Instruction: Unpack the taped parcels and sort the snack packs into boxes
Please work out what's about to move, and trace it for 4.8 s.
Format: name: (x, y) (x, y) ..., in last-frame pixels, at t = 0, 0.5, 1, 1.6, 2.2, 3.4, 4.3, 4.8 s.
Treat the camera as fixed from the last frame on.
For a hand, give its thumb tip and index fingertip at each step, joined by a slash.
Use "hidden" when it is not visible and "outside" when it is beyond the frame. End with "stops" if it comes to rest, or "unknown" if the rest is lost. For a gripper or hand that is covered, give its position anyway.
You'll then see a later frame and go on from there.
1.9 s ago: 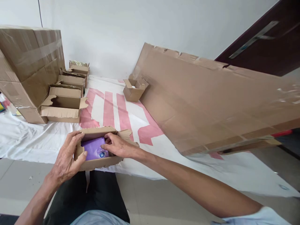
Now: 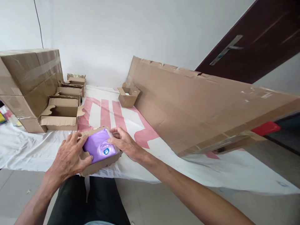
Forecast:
purple snack pack: (103, 144) (108, 135) (101, 133) (97, 126) (92, 112) (92, 110) (96, 107) (97, 104)
left hand: (88, 154)/(90, 140) (90, 142)/(88, 128) (97, 133)/(95, 121) (95, 127)/(90, 115) (86, 119)/(83, 118) (89, 117)/(87, 117) (93, 117)/(92, 114) (93, 115)/(93, 109)

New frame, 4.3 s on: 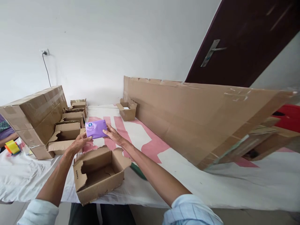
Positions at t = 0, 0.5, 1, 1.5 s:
purple snack pack: (96, 129) (96, 126) (81, 136) (47, 156)
left hand: (94, 138)/(94, 136) (92, 137)/(93, 131) (79, 144)/(76, 135) (49, 164)/(45, 155)
right hand: (101, 131)/(100, 123) (102, 129)/(100, 118) (98, 147)/(96, 127) (106, 160)/(102, 156)

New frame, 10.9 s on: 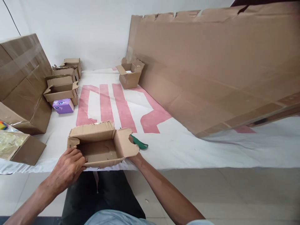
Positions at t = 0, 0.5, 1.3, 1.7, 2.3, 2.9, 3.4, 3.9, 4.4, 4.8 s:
open cardboard box with torn flaps: (98, 147) (94, 150) (66, 119) (57, 114) (51, 117) stops
left hand: (86, 164)/(84, 166) (80, 169)/(84, 168) (56, 131)/(56, 132) (44, 123)/(47, 123) (68, 140)/(68, 132) (95, 148)/(97, 139) (134, 182)/(137, 179) (149, 210)/(147, 201) outside/(179, 205) outside/(186, 211)

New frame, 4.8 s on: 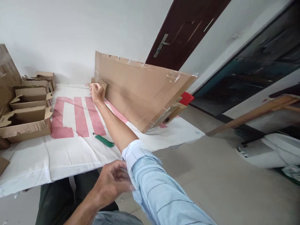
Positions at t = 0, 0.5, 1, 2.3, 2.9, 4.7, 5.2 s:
left hand: (143, 192)/(133, 176) (114, 152)/(114, 160) (134, 196)/(133, 195) (29, 210)/(34, 207) (47, 223)/(49, 224) unknown

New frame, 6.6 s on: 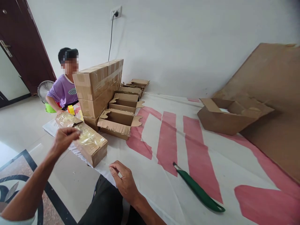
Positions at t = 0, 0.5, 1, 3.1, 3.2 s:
parcel wrapped in yellowish tape: (89, 143) (89, 143) (89, 143) (117, 153) (124, 156)
taped parcel with a loose flap: (67, 121) (67, 121) (67, 121) (73, 127) (73, 127)
left hand: (81, 133)/(80, 133) (80, 104)/(79, 104) (83, 105)/(82, 107) (68, 118)/(65, 118) (68, 118)/(64, 119)
right hand: (111, 167)/(109, 172) (116, 169)/(114, 174) (116, 169)/(114, 174) (130, 173)/(142, 148) (139, 175)/(151, 150)

